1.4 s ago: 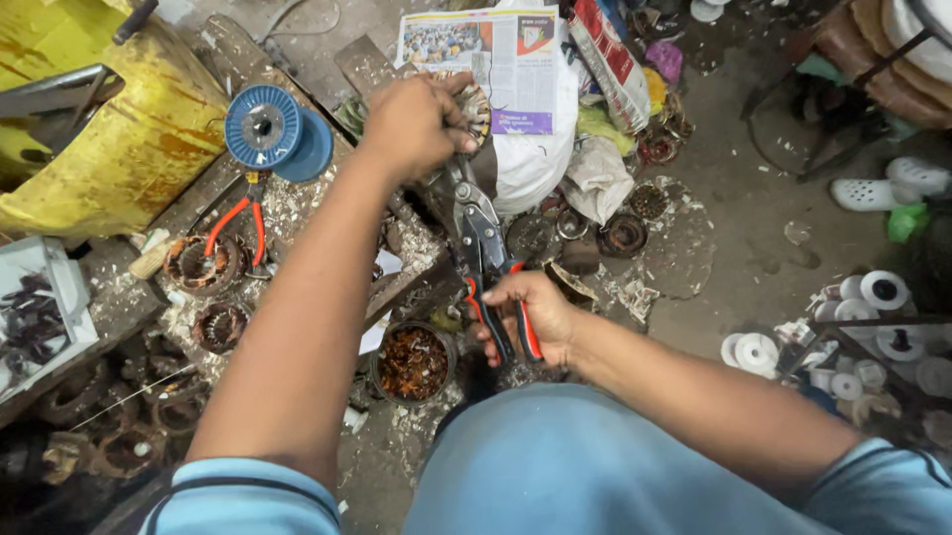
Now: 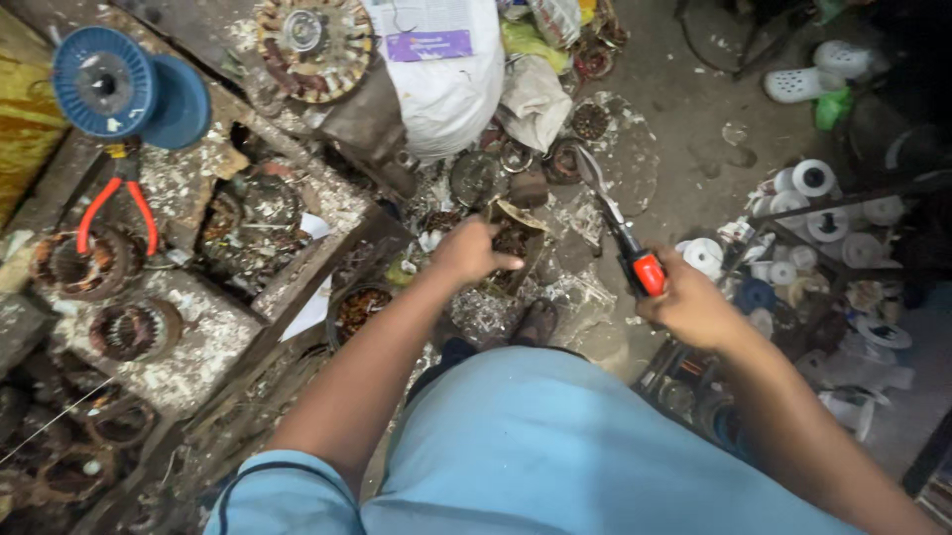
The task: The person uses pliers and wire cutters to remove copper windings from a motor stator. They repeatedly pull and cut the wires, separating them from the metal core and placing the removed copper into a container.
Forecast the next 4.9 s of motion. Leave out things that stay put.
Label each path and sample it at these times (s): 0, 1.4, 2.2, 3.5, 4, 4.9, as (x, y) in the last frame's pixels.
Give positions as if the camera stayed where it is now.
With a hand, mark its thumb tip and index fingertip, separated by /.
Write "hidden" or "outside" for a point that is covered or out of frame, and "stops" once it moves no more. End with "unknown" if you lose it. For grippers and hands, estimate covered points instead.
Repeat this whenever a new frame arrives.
tin snips with red and black handles: (619, 226) (405, 229) (419, 204) (423, 217) (429, 213) (429, 213)
round slotted motor stator with central bearing: (314, 42) (367, 64) (376, 56) stops
left hand: (514, 266)/(496, 234) (313, 132)/(370, 10) (336, 141)/outside (342, 131)/outside (345, 134)/outside (342, 140)/outside
right hand: (642, 311)/(642, 270) (466, 331)/(445, 292) (435, 289)/(409, 273) (452, 316)/(416, 257) (454, 298)/(435, 274) (422, 280)/(416, 281)

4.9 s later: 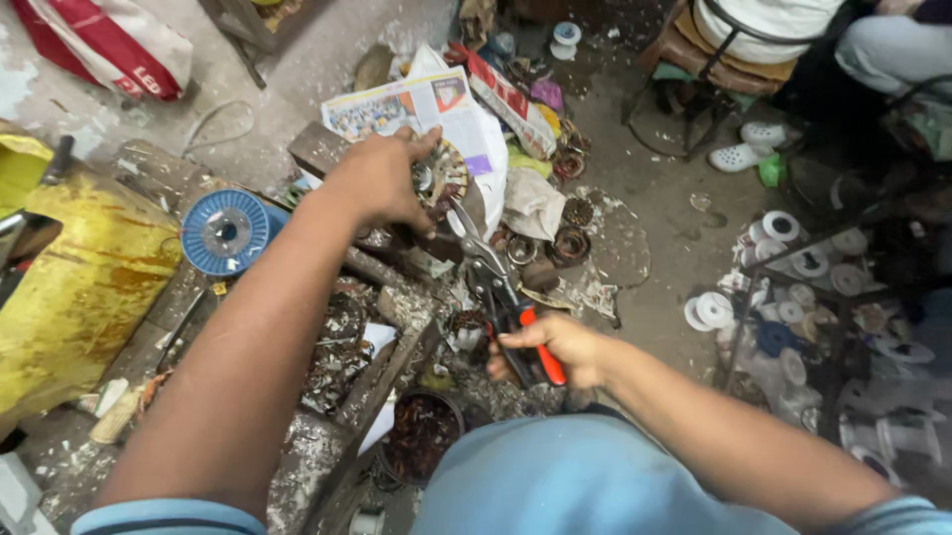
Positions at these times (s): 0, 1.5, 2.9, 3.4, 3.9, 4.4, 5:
tin snips with red and black handles: (494, 285) (530, 281) (510, 293) (464, 339) (557, 331) (564, 272) (654, 239)
left hand: (422, 240)/(436, 130) (412, 235)/(480, 136) (423, 234)/(475, 138) (411, 223)/(464, 127) (446, 217)/(458, 174) (441, 206)/(434, 196) (570, 321)/(554, 296)
right hand: (504, 345)/(496, 349) (624, 374)/(564, 311) (524, 356)/(518, 353) (502, 388)/(499, 379) (618, 370)/(624, 364) (626, 338)/(594, 327) (706, 314)/(668, 272)

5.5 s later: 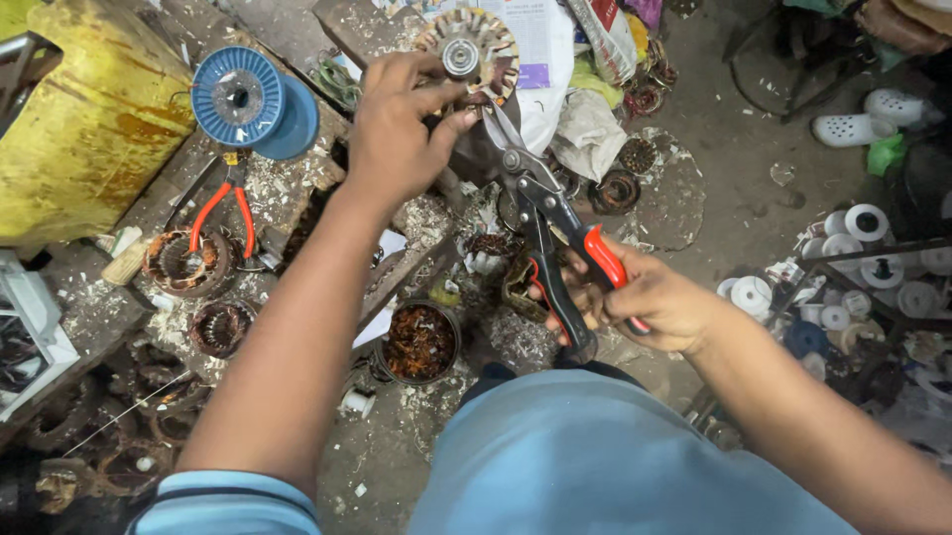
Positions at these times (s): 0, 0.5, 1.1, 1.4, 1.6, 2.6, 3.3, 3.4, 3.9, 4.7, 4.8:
tin snips with red and black handles: (544, 208) (514, 200) (515, 219) (523, 215) (521, 207) (605, 157) (601, 128) (602, 132) (616, 119) (608, 104) (605, 105)
round slotted motor stator with central bearing: (464, 62) (472, 58) (471, 67) (467, 65) (473, 69) (461, 72) (458, 76) (460, 80) (471, 84) (476, 73) (472, 75)
left hand: (466, 123)/(456, 92) (463, 113)/(462, 99) (462, 114)/(462, 105) (462, 116)/(461, 111) (462, 120)/(462, 114) (458, 129)/(504, 73) (472, 126)/(517, 62) (472, 126)/(521, 61) (490, 87)/(515, 69) (491, 77)/(518, 52) (490, 77)/(518, 53)
right hand: (607, 318)/(556, 254) (546, 313)/(511, 256) (520, 303)/(500, 289) (523, 296)/(510, 288) (528, 290)/(512, 286) (673, 221)/(667, 137) (673, 180)/(647, 107) (671, 178)/(646, 105) (698, 146)/(724, 88) (671, 143)/(722, 91) (670, 146)/(719, 102)

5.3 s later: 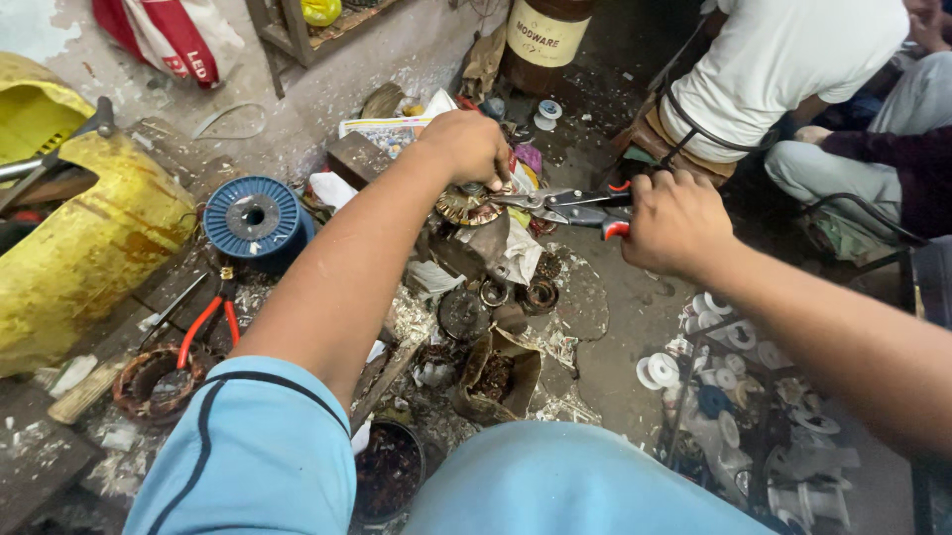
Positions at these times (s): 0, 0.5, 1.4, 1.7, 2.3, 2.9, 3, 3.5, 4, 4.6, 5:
tin snips with red and black handles: (577, 208) (583, 215) (603, 261) (604, 275) (610, 290) (601, 291) (601, 292) (586, 254) (557, 186) (599, 213) (669, 274)
round slotted motor stator with central bearing: (467, 195) (470, 181) (465, 192) (464, 190) (435, 192) (462, 186) (459, 182) (451, 185) (454, 187) (472, 191) (472, 191)
left hand: (493, 191)/(507, 171) (497, 167)/(486, 150) (467, 185)/(453, 173) (474, 198)/(451, 181) (429, 192)/(414, 196) (452, 188)/(442, 192) (459, 193)/(445, 186) (456, 192)/(438, 192) (454, 197)/(442, 201) (497, 245)/(494, 247) (558, 354)/(550, 353)
right hand: (634, 224)/(650, 199) (636, 234)/(654, 204) (659, 301)/(650, 261) (656, 315)/(643, 279) (656, 328)/(643, 295) (654, 326)/(635, 295) (655, 327)/(634, 294) (636, 289)/(625, 247) (617, 203)/(621, 154) (652, 243)/(657, 219) (711, 322)/(709, 313)

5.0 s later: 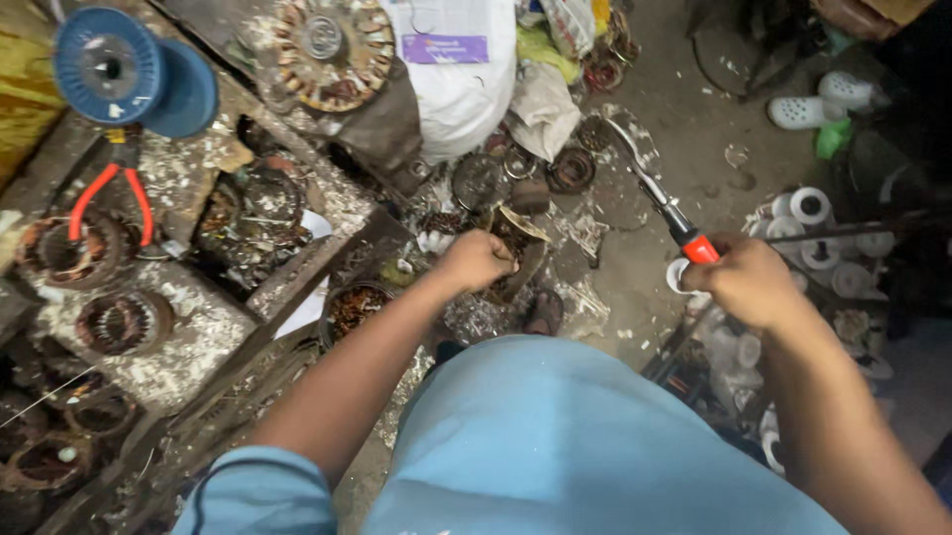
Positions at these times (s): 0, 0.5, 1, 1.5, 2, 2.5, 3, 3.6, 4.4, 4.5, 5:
tin snips with red and black handles: (663, 202) (701, 241) (500, 205) (457, 210) (449, 140) (441, 114) (451, 114) (486, 87) (495, 70) (481, 79) (462, 97)
round slotted motor stator with central bearing: (332, 48) (332, 48) (332, 48) (311, 50) (316, 42) (325, 44) (322, 57) (337, 47) (356, 43) stops
left hand: (508, 269)/(504, 265) (485, 261)/(486, 243) (302, 113)/(287, 76) (319, 87)/outside (304, 78)/(377, 0) (324, 86)/(391, 43) (347, 60)/(387, 65) (354, 48)/(395, 43) (390, 42)/(419, 32) stops
right hand: (690, 278)/(700, 263) (710, 319)/(709, 300) (548, 298)/(541, 217) (504, 300)/(502, 245) (509, 248)/(504, 189) (504, 176)/(506, 162) (519, 173)/(549, 93) (572, 136)/(610, 82) (576, 107)/(614, 58) (561, 122)/(600, 47) (526, 149)/(571, 123)

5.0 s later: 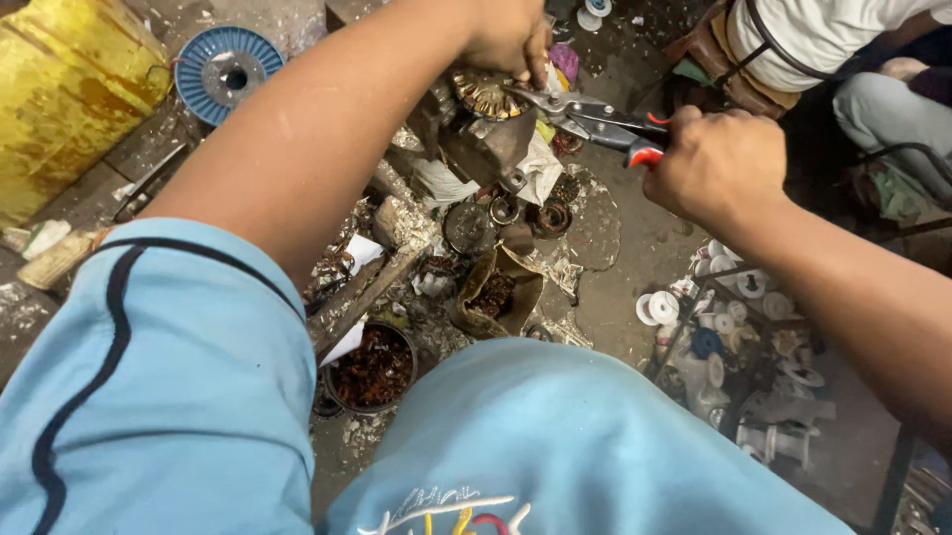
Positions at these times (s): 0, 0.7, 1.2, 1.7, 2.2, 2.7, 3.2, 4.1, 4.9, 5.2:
tin snips with red and black handles: (598, 123) (602, 164) (633, 210) (633, 236) (636, 241) (656, 246) (670, 254) (648, 253) (665, 243) (661, 245)
round slotted motor stator with central bearing: (492, 82) (485, 63) (523, 50) stops
left hand: (523, 83)/(548, 77) (519, 86)/(499, 60) (546, 95)/(500, 74) (520, 87)/(507, 81) (484, 102)/(470, 100) (576, 249)/(569, 242) (556, 182)/(549, 163) (511, 82)/(502, 79) (585, 176)/(584, 154) (562, 99)/(559, 77)
right hand: (660, 162)/(696, 143) (647, 218)/(673, 184) (654, 271)/(661, 253) (662, 287)/(665, 278) (669, 291)/(672, 283) (683, 293)/(687, 283) (690, 303)/(697, 299) (680, 309)/(683, 293) (686, 296)/(690, 282) (685, 297)/(686, 283)

